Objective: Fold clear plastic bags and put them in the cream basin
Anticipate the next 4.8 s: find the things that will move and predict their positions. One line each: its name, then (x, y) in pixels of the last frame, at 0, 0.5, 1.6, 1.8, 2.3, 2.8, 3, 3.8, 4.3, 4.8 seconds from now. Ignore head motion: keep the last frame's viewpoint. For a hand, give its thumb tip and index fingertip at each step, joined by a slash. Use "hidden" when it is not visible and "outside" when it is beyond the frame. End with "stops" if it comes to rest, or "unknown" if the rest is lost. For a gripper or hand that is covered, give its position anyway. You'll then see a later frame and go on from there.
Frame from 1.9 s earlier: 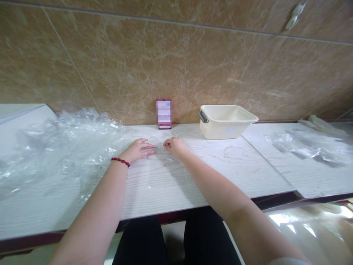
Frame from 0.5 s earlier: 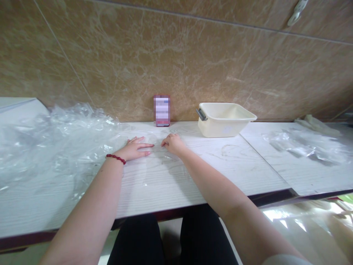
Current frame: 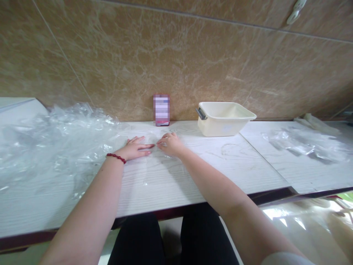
clear plastic bag: (158, 160) (158, 160) (159, 159) (158, 158) (160, 153) (160, 162) (162, 165) (166, 177) (162, 172) (165, 165)
right hand: (161, 144)/(159, 143) (162, 148)/(161, 143) (166, 146)/(166, 142) (167, 143)/(167, 139) (175, 132)/(172, 132) (179, 179)/(180, 179) (177, 178)/(178, 177) (190, 194)/(174, 179) (186, 188)/(176, 184) (184, 159)/(185, 159)

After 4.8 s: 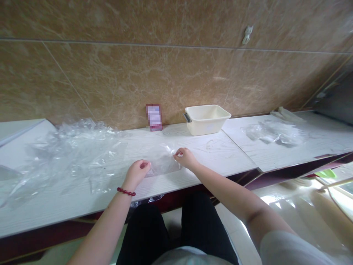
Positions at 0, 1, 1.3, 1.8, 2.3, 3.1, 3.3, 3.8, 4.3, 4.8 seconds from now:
clear plastic bag: (161, 162) (160, 159) (160, 159) (161, 158) (162, 157) (162, 156) (162, 157) (164, 157) (166, 158) (168, 152)
left hand: (151, 163)/(149, 166) (148, 159)/(147, 154) (146, 161)/(147, 156) (151, 159)/(150, 153) (165, 166)/(164, 158) (162, 160)/(163, 152) (162, 161)/(157, 151) (164, 165)/(159, 154) (169, 169)/(164, 157) (164, 154)/(169, 155)
right hand: (175, 156)/(176, 156) (173, 155)/(173, 148) (173, 154)/(172, 148) (173, 150)/(171, 147) (175, 150)/(172, 145) (165, 155)/(167, 147) (168, 152)/(173, 144) (177, 158)/(174, 154) (175, 163)/(173, 163) (180, 135)/(172, 140)

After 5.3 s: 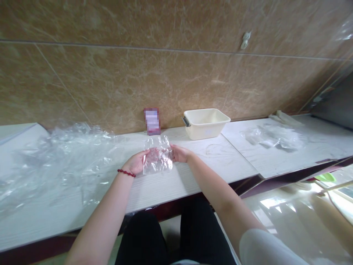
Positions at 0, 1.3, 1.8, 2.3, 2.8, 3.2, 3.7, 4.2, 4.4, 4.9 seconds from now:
clear plastic bag: (158, 155) (158, 159) (160, 157) (160, 153) (159, 154) (163, 155) (157, 159) (157, 149) (155, 144) (158, 143)
left hand: (150, 151)/(157, 148) (150, 155)/(153, 149) (146, 154)/(150, 144) (151, 153)/(153, 149) (154, 155)/(154, 147) (159, 161)/(158, 150) (160, 163)/(161, 152) (158, 158)/(152, 145) (157, 154)/(148, 140) (155, 152)/(146, 139)
right hand: (169, 144)/(162, 152) (166, 150)/(166, 150) (169, 148)/(170, 149) (169, 145)/(172, 143) (169, 143)/(169, 146) (173, 144)/(173, 144) (157, 160)/(159, 151) (168, 146)/(166, 153) (161, 151)/(158, 159) (165, 141)/(167, 141)

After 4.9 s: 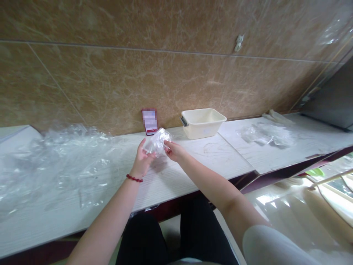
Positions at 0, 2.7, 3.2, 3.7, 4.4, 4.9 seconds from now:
left hand: (155, 152)/(145, 139) (160, 151)/(159, 145) (160, 151)/(160, 146) (160, 151)/(162, 148) (125, 161)/(123, 160) (116, 165)/(116, 167)
right hand: (164, 141)/(165, 141) (204, 123)/(206, 123) unknown

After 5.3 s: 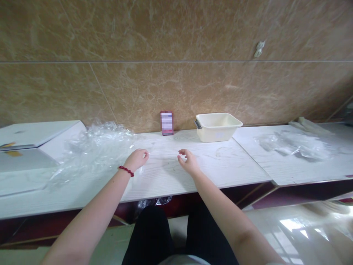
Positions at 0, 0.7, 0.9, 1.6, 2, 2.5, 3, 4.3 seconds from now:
clear plastic bag: (134, 166) (161, 164) (165, 166) (168, 138) (168, 126) (168, 147) (167, 156) (165, 154)
left hand: (147, 156)/(147, 156) (156, 155)/(156, 159) (159, 150)/(161, 152) (161, 130)/(160, 130) (159, 119)/(160, 118) (161, 152)/(162, 151) (157, 172)/(162, 170) (174, 172)/(173, 161)
right hand: (179, 157)/(179, 152) (175, 153)/(175, 156) (174, 148)/(179, 153) (179, 129)/(181, 129) (182, 115)/(181, 114) (179, 153)/(178, 153) (182, 176)/(181, 176) (166, 144)/(168, 139)

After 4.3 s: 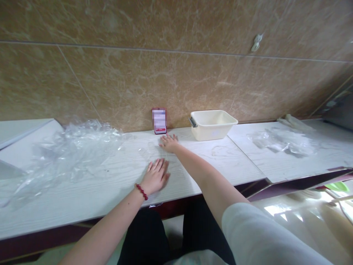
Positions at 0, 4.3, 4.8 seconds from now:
right hand: (160, 144)/(161, 138) (179, 157)/(178, 156) (174, 160)/(173, 160)

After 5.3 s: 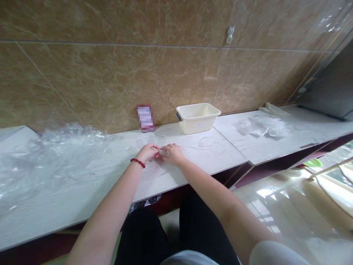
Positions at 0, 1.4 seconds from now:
left hand: (162, 150)/(159, 149) (153, 153)/(153, 151)

